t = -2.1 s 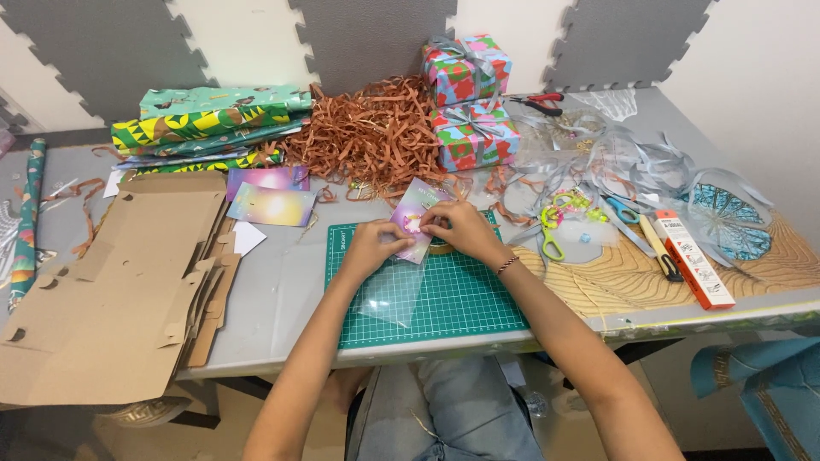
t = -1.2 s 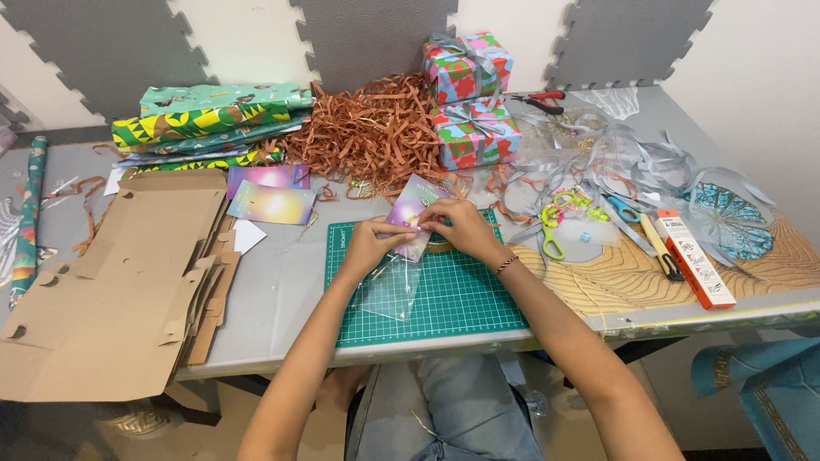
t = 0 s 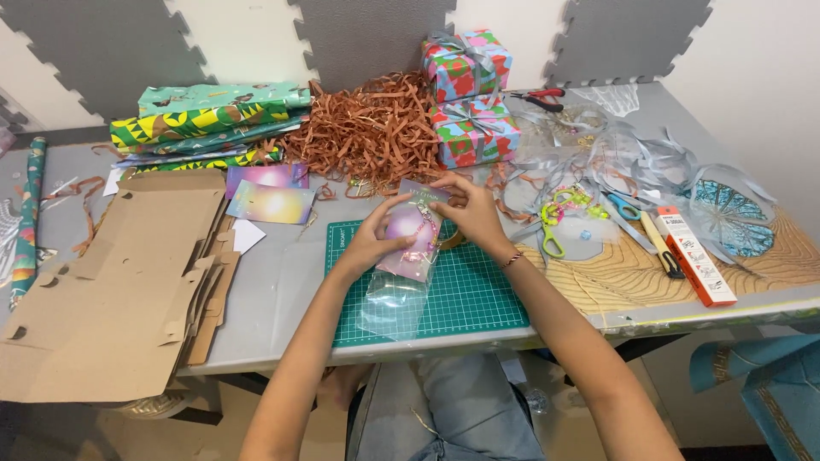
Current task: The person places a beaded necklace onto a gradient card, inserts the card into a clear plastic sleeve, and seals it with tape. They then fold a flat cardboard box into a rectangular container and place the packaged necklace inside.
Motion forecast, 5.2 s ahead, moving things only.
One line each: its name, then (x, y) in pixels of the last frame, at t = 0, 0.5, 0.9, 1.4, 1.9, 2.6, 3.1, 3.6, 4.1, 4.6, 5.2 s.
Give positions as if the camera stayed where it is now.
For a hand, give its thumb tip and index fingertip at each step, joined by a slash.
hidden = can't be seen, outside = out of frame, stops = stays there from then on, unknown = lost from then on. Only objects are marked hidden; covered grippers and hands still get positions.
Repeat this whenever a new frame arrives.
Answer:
pink gradient card with beaded necklace: (413, 234) (406, 248) (401, 259) (401, 269) (400, 274) (405, 283) (406, 271) (404, 270) (408, 263) (409, 265) (411, 270)
clear plastic sleeve: (398, 284) (398, 278) (397, 277) (400, 273) (400, 269) (405, 277) (406, 267) (404, 266) (408, 259) (409, 260) (411, 266)
left hand: (416, 241)/(407, 190) (415, 240)/(399, 182) (414, 239)/(399, 182) (405, 226)/(399, 185) (401, 227)/(398, 189) (402, 232)/(399, 193) (403, 228)/(398, 204) (393, 219)/(396, 214) (391, 214)/(388, 201) (398, 226)/(395, 202) (403, 234)/(399, 204)
right hand: (430, 205)/(430, 179) (425, 208)/(423, 195) (419, 208)/(417, 209) (414, 217)/(410, 205) (417, 226)/(415, 218) (414, 235)/(412, 217) (419, 215)/(416, 202) (421, 219)/(414, 208) (431, 216)/(420, 214) (423, 211)/(414, 193) (419, 225)/(414, 214)

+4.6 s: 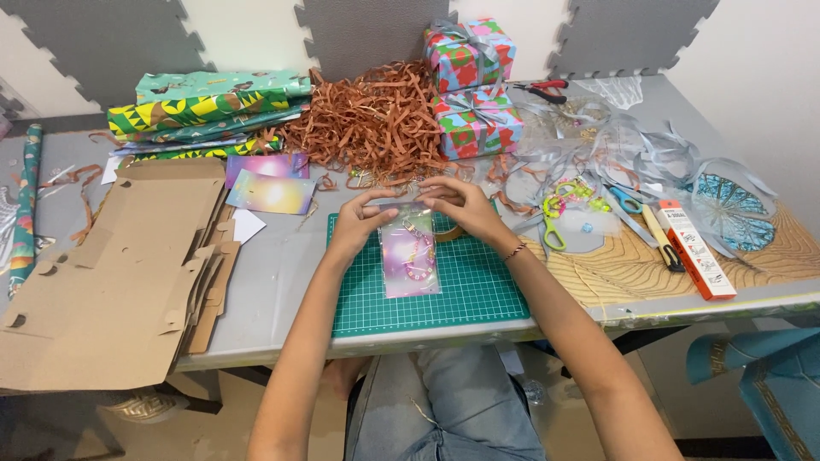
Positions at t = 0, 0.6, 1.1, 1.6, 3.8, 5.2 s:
pink gradient card with beaded necklace: (410, 255) (411, 261) (406, 267) (418, 249) (436, 241) (452, 220)
clear plastic sleeve: (410, 250) (411, 257) (406, 261) (418, 246) (435, 236) (453, 215)
foldable brown cardboard box: (110, 279) (110, 279) (110, 279) (110, 279) hidden (335, 230)
left hand: (400, 215)/(397, 192) (404, 224)/(400, 194) (395, 226)/(395, 191) (167, 380)/(146, 320) unknown
right hand: (425, 201)/(417, 183) (420, 215)/(415, 204) (419, 226)/(413, 211) (434, 208)/(431, 205) (447, 195)/(441, 190) (402, 247)/(391, 248)

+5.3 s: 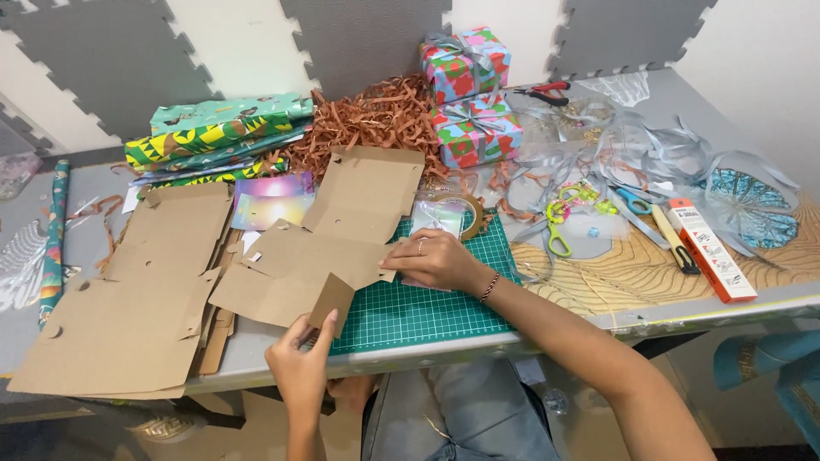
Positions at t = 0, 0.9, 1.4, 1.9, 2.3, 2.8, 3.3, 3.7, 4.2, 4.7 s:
foldable brown cardboard box: (324, 250) (350, 233) stops
left hand: (334, 315)/(330, 317) (391, 268)/(392, 256) (381, 272)/(386, 266) (385, 274)/(387, 259) (390, 273)/(390, 261) (384, 273)/(384, 264) (377, 269)/(381, 267) (381, 267)/(382, 270) (379, 264)/(373, 262) (381, 270)/(383, 261)

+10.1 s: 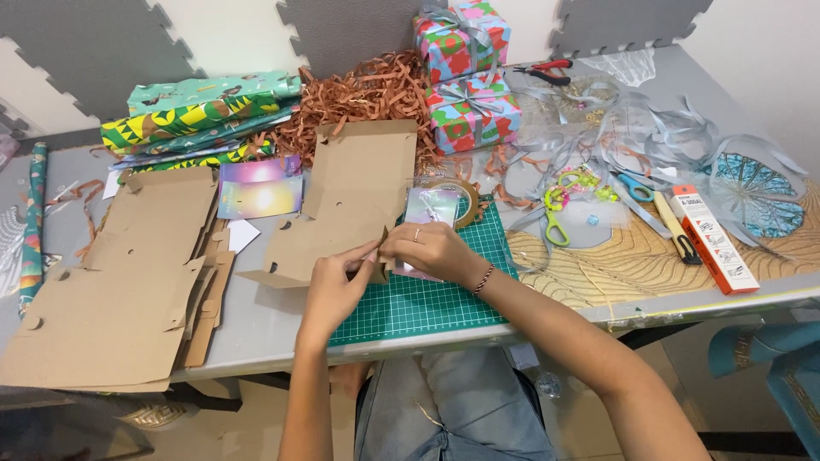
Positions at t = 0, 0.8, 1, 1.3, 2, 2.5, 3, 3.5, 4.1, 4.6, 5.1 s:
foldable brown cardboard box: (341, 220) (339, 222) (339, 228) (336, 241) (337, 240) (336, 244) (332, 245) (333, 249) (325, 259) stops
left hand: (373, 259)/(380, 240) (380, 270)/(377, 244) (366, 271)/(370, 251) (373, 275)/(363, 278) (385, 283)/(396, 255) (375, 220)/(373, 217) (392, 219)/(387, 216) (372, 220)/(371, 221) (369, 255)/(372, 252) (367, 257)/(377, 249) (368, 261)/(375, 250)
right hand: (384, 255)/(382, 256) (386, 254)/(382, 252) (416, 209)/(399, 199) (411, 228)/(400, 224) (395, 237)/(391, 237) (411, 223)/(394, 209) (400, 236)/(383, 228) (384, 253)/(392, 253) (379, 263)/(389, 263) stops

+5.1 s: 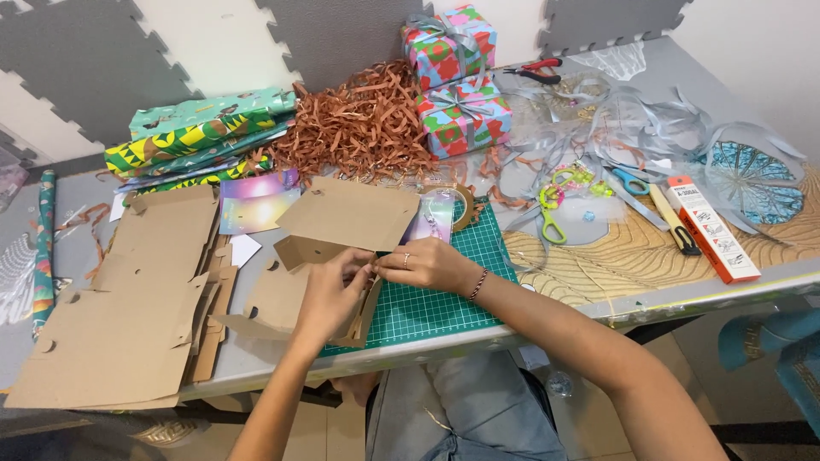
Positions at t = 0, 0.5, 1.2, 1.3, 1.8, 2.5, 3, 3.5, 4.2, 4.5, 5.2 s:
foldable brown cardboard box: (324, 268) (322, 269) (321, 270) (321, 269) (328, 266) (339, 283) (348, 277) (351, 281) (345, 275) stops
left hand: (367, 269)/(375, 257) (368, 273)/(378, 262) (364, 271)/(376, 261) (367, 273)/(380, 264) (230, 291)/(239, 276) (378, 405)/(363, 341) (367, 345)/(371, 331) (356, 324)/(359, 329) (392, 319)/(389, 321) (396, 320)/(417, 299) (402, 314)/(418, 301)
right hand: (379, 272)/(386, 273) (379, 276)/(381, 275) (380, 273)/(377, 271) (381, 269)/(376, 268) (384, 225)/(373, 238) (391, 387)/(370, 374) (386, 375)/(376, 378) (396, 373)/(398, 375) (408, 339)/(407, 342) (418, 317)/(414, 326) (425, 313)/(418, 318)

